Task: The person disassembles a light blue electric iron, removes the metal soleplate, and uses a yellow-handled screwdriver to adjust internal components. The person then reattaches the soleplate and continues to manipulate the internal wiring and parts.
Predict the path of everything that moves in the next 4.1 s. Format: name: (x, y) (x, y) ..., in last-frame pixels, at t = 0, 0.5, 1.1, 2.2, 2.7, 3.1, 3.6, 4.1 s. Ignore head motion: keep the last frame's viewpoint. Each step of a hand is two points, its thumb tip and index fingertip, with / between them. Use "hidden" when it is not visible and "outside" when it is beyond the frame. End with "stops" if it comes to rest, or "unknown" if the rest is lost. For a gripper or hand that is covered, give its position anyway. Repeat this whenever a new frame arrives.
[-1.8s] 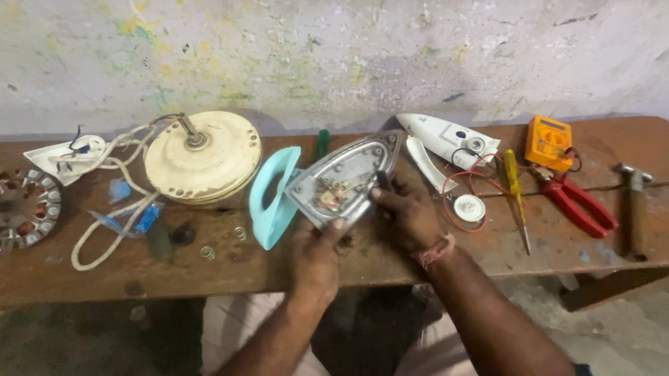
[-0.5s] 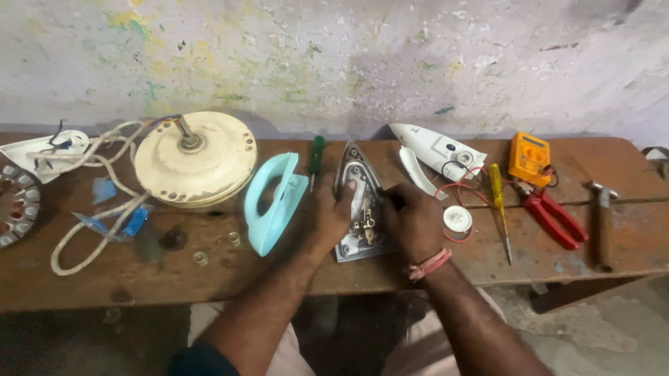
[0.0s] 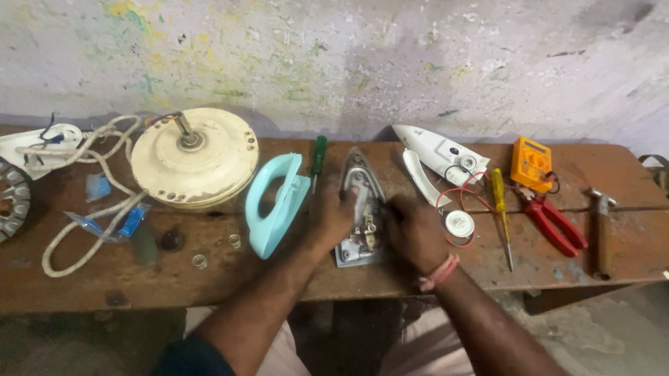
metal iron soleplate: (362, 214) (363, 217) (368, 219) stops
small dark sandpaper piece: (389, 210) (386, 198) hidden hidden (392, 185) (387, 186) (391, 202) (395, 218)
left hand: (356, 185)/(350, 180) (359, 191)/(352, 181) (364, 190)/(356, 174) (368, 195)/(358, 173) (367, 196)/(361, 176) (370, 196)/(366, 175) (367, 195)/(360, 175) (367, 193)/(359, 170)
right hand: (384, 207)/(386, 205) (382, 202)/(381, 196) (385, 206)/(384, 201) (394, 209)/(395, 208) (389, 196)/(390, 187) (389, 192)/(393, 188) (389, 201)/(393, 203) (391, 213)/(387, 206)

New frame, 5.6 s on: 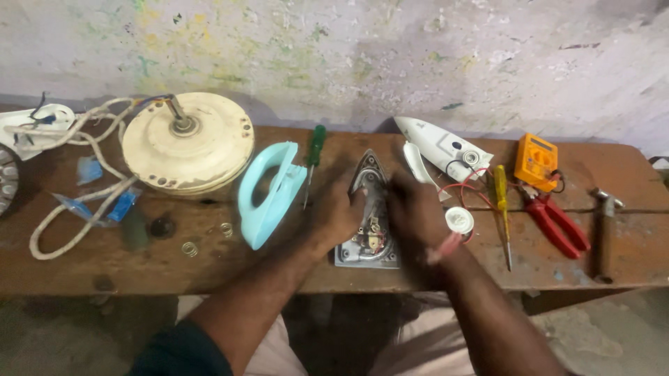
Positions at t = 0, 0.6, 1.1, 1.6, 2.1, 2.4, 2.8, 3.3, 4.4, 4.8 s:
small dark sandpaper piece: hidden hidden hidden hidden (398, 213) (388, 180) (385, 180) (385, 182) (396, 215) (395, 201)
right hand: (389, 193)/(391, 190) (390, 198)/(390, 194) (391, 208)/(393, 205) (392, 205)/(397, 204) (396, 218)/(396, 211) (387, 189)/(387, 186) (386, 185)/(387, 179) (388, 191)/(389, 186) (393, 219)/(394, 215) (391, 203)/(391, 201)

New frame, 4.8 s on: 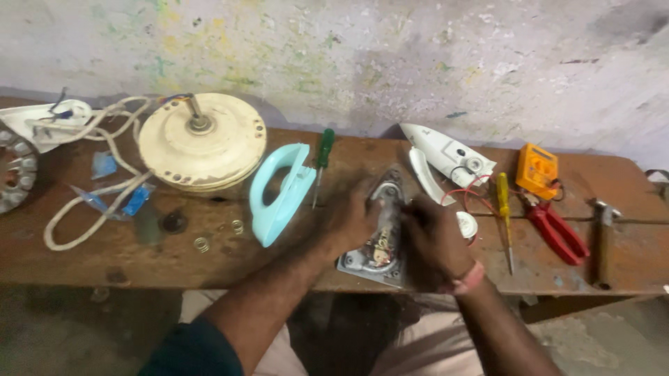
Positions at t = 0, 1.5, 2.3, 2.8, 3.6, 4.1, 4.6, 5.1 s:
metal iron soleplate: (382, 231) (360, 206) stops
small dark sandpaper piece: (405, 210) (389, 207) (391, 207) (395, 206) (372, 225) hidden hidden hidden
left hand: (379, 200)/(374, 178) (390, 188)/(387, 170) (395, 191)/(415, 167) (390, 189)/(397, 181) (397, 192)/(422, 170) (389, 191)/(397, 182) (400, 209)/(420, 173) (396, 190)/(402, 178)
right hand: (400, 212)/(400, 210) (387, 219)/(386, 211) (391, 215)/(389, 205) (391, 216)/(392, 207) (377, 234)/(374, 221) (379, 217)/(384, 212) (373, 231)/(371, 216) (379, 221)/(380, 213)

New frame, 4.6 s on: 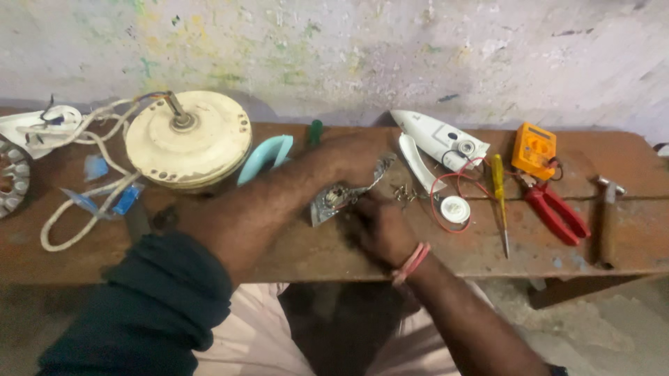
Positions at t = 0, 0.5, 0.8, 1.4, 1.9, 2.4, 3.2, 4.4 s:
metal iron soleplate: (346, 192) (348, 193) (345, 194) (343, 194) (345, 194) (345, 195) (349, 195) (355, 144)
left hand: (381, 193)/(402, 155) (378, 173)/(386, 161) (389, 180)/(396, 154) (372, 181)/(398, 158) (369, 175)/(386, 159) (377, 180)/(406, 149) (371, 174)/(395, 153) (350, 144)/(345, 136)
right hand: (354, 215)/(352, 200) (363, 206)/(365, 197) (361, 209)/(361, 201) (350, 223)/(345, 207) (349, 220)/(346, 207) (358, 213)/(356, 202) (363, 206)/(365, 201) (383, 195)/(381, 185)

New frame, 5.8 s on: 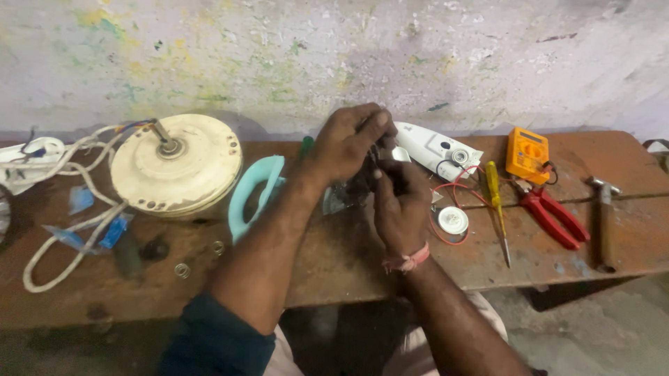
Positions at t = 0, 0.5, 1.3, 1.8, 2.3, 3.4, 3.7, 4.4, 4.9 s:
metal iron soleplate: (353, 178) (351, 176) (347, 173) (346, 173) stops
small dark sandpaper piece: (377, 165) (375, 155) (367, 147) (364, 142) (364, 155) hidden hidden hidden hidden
left hand: (388, 115)/(391, 136) (382, 118)/(385, 137) (365, 104)/(374, 123) (367, 109)/(367, 125) stops
right hand: (380, 174)/(380, 170) (380, 170)/(380, 162) (371, 161)/(372, 152) (368, 155)/(368, 144) (367, 157)/(364, 147) (373, 160)/(367, 144) (371, 165)/(372, 160) (371, 162)/(367, 152) (366, 156)/(366, 147)

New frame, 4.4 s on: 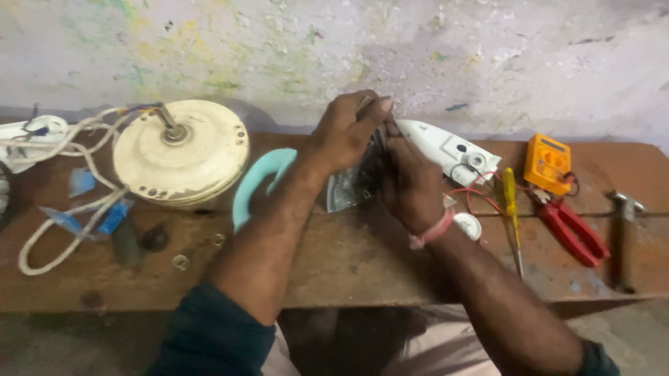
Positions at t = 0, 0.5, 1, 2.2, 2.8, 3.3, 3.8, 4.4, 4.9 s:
small dark sandpaper piece: hidden hidden hidden hidden hidden (424, 160) (434, 167) (388, 197) (372, 195)
left hand: (391, 103)/(388, 122) (392, 106)/(389, 120) (389, 105)/(389, 126) (392, 108)/(390, 124) (393, 111)/(388, 127) (381, 149)/(375, 137) (337, 167)/(326, 158) (341, 184)/(330, 175) (339, 187)/(330, 174)
right hand: (390, 163)/(387, 152) (385, 157)/(386, 147) (379, 167)/(378, 152) (389, 168)/(387, 159) (389, 159)/(387, 153) (425, 166)/(431, 171) (437, 169)/(437, 169) (384, 210)/(384, 199) (370, 206)/(369, 193)

